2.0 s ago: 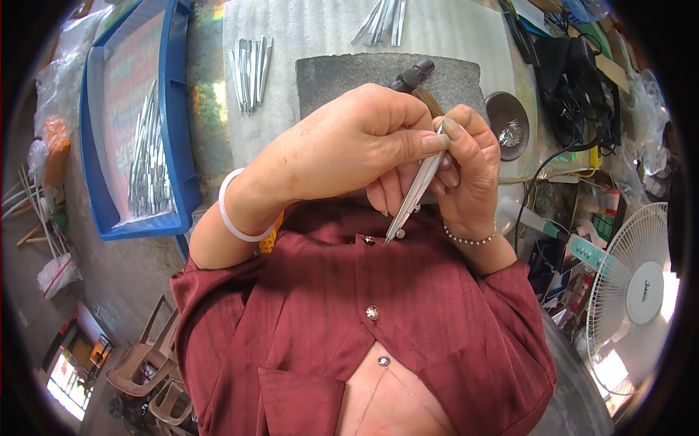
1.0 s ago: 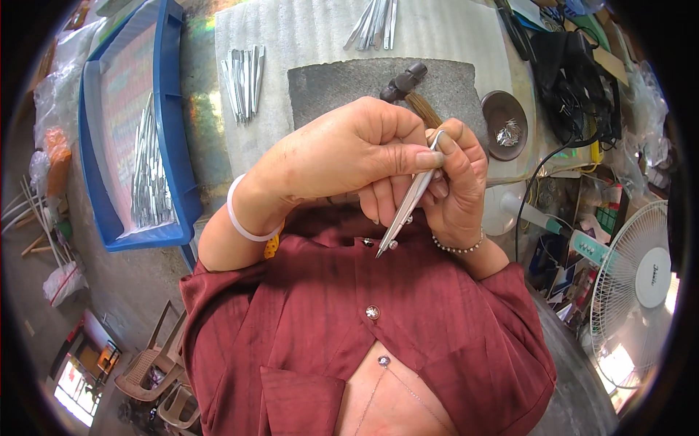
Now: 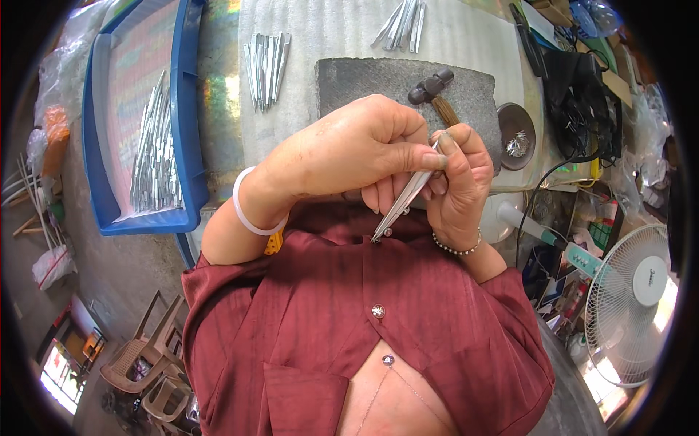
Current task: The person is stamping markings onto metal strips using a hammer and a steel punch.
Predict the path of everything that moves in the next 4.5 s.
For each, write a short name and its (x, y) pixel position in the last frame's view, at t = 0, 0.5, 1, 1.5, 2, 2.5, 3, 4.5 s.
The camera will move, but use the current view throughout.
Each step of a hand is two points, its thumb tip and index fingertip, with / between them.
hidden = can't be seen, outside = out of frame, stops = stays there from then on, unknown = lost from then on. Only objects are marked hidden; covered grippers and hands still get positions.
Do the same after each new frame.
ball-peen hammer with wooden handle: (442, 108) (442, 108) (442, 108) (442, 108) (442, 108) (442, 108) (442, 108) (521, 128)
slim silver metal strip: (403, 197) (399, 193) (359, 149) (324, 119) (382, 194) (367, 210) (343, 168) outside
slim pointed silver metal strip: (410, 193) (406, 189) (501, 82) (498, 46) stops
left hand: (442, 157)/(412, 172) (438, 149)/(410, 167) (360, 112)/(352, 111) (295, 114)/(296, 103) (375, 210)/(372, 195) (367, 218)/(367, 209) (314, 185)/(318, 165) (339, 17)/(331, 17)
right hand: (447, 138)/(446, 151) (442, 133)/(440, 148) (520, 36)/(509, 45) (425, 106)/(418, 69) (386, 174)/(382, 176) (361, 177)/(365, 184) (365, 160)/(364, 157) (508, 141)/(509, 129)

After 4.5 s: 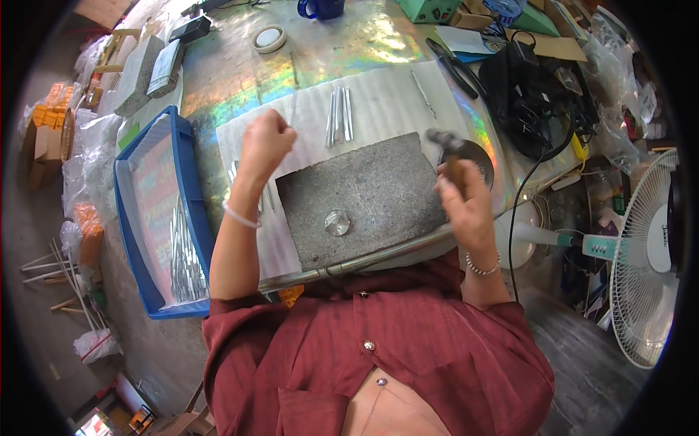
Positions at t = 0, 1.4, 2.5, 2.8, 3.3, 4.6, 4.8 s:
ball-peen hammer with wooden handle: (453, 166) (484, 152) (504, 143) (435, 179) (380, 209) (395, 200) (396, 200)
slim silver metal strip: (293, 109) (285, 237) (284, 242) (291, 236) (313, 228) (283, 223) (294, 227)
left hand: (285, 132)/(281, 133) (310, 237)/(310, 232) (309, 243)/(309, 239) (316, 243)/(316, 236) (317, 232)/(328, 227) (313, 226)/(314, 221) (321, 227)/(324, 224)
right hand: (446, 184)/(444, 172) (471, 169)/(474, 170) (484, 154)/(485, 154) (414, 203)/(414, 196) (351, 238)/(356, 235) (379, 213)/(378, 199) (377, 216)/(379, 202)

